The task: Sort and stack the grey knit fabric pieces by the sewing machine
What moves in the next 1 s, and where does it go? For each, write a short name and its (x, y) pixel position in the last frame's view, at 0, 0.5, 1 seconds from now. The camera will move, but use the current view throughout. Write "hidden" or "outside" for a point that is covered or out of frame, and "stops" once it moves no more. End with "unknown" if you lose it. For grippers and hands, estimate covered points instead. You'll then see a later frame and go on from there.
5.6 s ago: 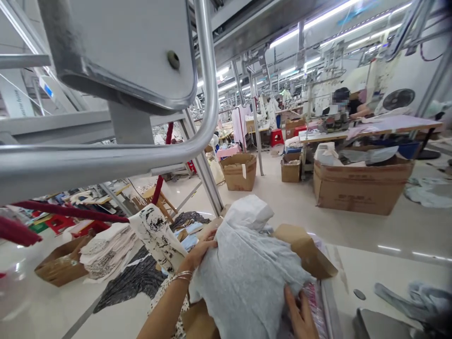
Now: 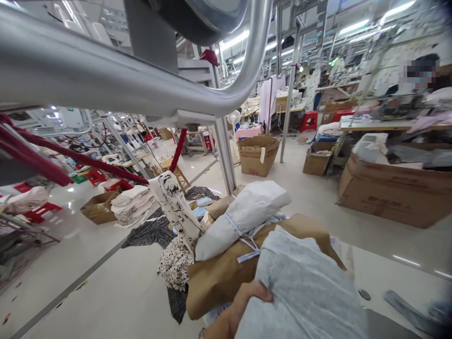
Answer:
stack of grey knit fabric pieces: hidden (326, 304) outside

